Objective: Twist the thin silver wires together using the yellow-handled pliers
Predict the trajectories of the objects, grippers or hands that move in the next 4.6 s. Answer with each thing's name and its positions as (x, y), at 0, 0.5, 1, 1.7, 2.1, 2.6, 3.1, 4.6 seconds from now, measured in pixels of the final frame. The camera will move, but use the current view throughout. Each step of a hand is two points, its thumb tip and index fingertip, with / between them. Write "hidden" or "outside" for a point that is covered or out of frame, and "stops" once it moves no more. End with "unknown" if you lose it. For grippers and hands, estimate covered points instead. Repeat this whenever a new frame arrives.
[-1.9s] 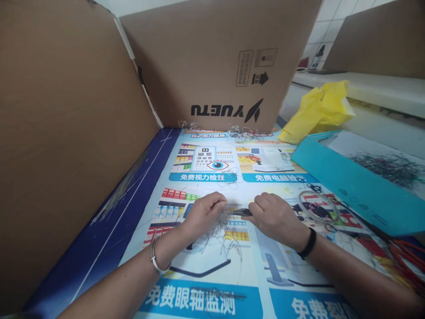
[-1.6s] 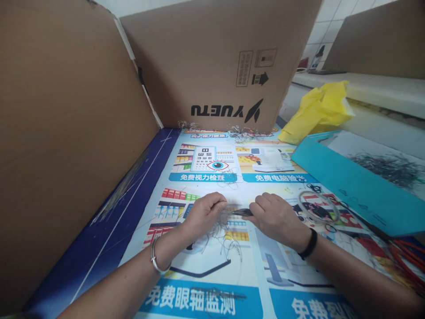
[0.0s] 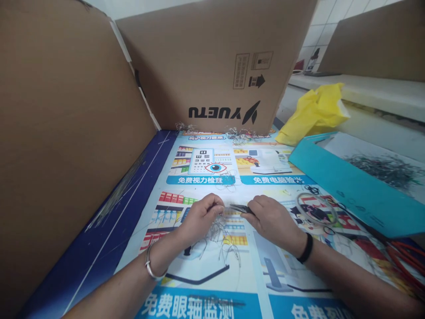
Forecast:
yellow-handled pliers: (244, 209) (240, 215) (238, 217) stops
right hand: (243, 213)/(251, 213) (240, 220)/(248, 219) stops

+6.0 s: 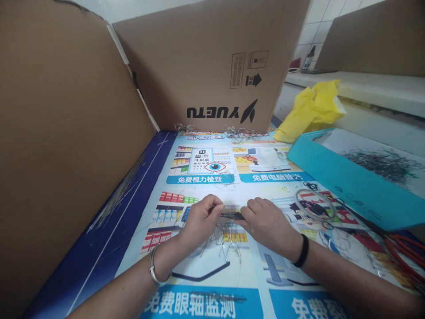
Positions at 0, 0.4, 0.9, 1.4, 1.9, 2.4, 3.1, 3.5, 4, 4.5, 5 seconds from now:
yellow-handled pliers: (237, 215) (237, 217) (237, 217) (237, 218) (240, 209) (242, 209) (242, 211) (242, 210) (242, 209) (243, 207) (244, 213)
left hand: (221, 206)/(221, 211) (223, 207)/(222, 212) (223, 208)/(223, 212) (222, 208)/(223, 214) (215, 200)/(216, 204) (216, 200)/(217, 204) (215, 199)/(216, 204) (215, 199)/(215, 203) (215, 200)/(222, 198) (222, 208)/(222, 211) (219, 203)/(219, 207)
right hand: (237, 219)/(246, 219) (237, 221)/(246, 219) (237, 220)/(246, 218) (236, 222)/(245, 219) (239, 215)/(249, 214) (240, 213)/(248, 213) (243, 216)/(252, 216) (244, 216)/(253, 215) (244, 213)/(253, 213) (244, 212)/(254, 212) (244, 218)/(254, 219)

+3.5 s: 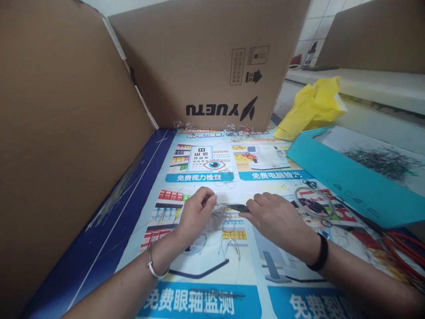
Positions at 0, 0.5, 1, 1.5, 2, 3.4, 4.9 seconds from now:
yellow-handled pliers: (242, 208) (241, 207) (242, 205) (243, 211) (243, 213) (242, 199) (241, 198)
left hand: (214, 197)/(215, 201) (215, 198)/(221, 196) (222, 206)/(222, 209) (218, 201)/(219, 205) (219, 202)/(219, 206) (214, 195)/(212, 200) (216, 196)/(215, 203)
right hand: (243, 213)/(252, 213) (243, 211)/(252, 211) (243, 210)/(253, 210) (243, 216)/(253, 217) (243, 217)/(253, 218) (240, 202)/(251, 204) (240, 201)/(251, 205)

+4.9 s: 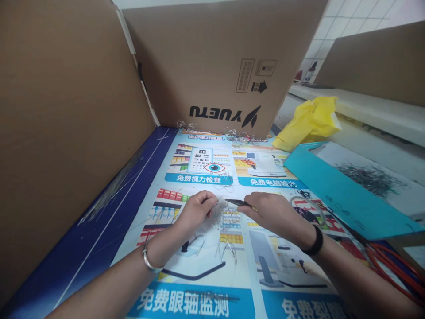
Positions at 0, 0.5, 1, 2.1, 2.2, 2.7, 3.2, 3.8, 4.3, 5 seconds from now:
yellow-handled pliers: (241, 203) (241, 204) (240, 203) (235, 207) (235, 208) (234, 209) stops
left hand: (217, 199)/(215, 205) (217, 198)/(215, 204) (217, 197)/(214, 205) (214, 195)/(217, 204) stops
right hand: (240, 206)/(250, 210) (240, 206)/(250, 210) (239, 206)/(249, 210) (236, 210)/(246, 212) (235, 212)/(245, 213) (232, 213)/(242, 214) (231, 214)/(242, 214) (232, 211)/(240, 211) (230, 214)/(241, 214) (230, 213)/(239, 215)

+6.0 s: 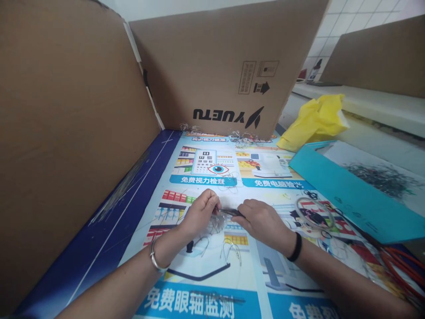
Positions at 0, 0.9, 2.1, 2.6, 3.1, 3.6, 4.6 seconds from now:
left hand: (218, 196)/(220, 206) (220, 207)/(221, 207) (219, 209)/(221, 215) (219, 209)/(222, 215) (218, 209)/(222, 215) (218, 207)/(221, 213) (216, 206)/(219, 211)

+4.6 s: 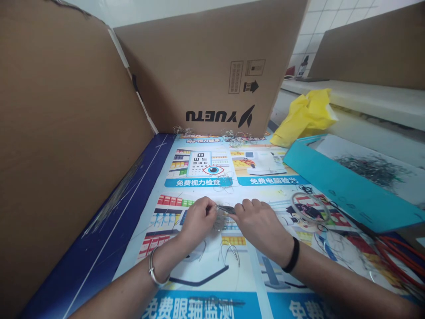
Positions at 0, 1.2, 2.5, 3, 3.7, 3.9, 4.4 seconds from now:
bunch of thin silver wires: (216, 222) (216, 221) (220, 216) (218, 214) (218, 218) stops
left hand: (212, 208)/(215, 212) (215, 208)/(217, 213) (214, 199)/(215, 206) (213, 199)/(214, 205) (215, 202)/(217, 207) stops

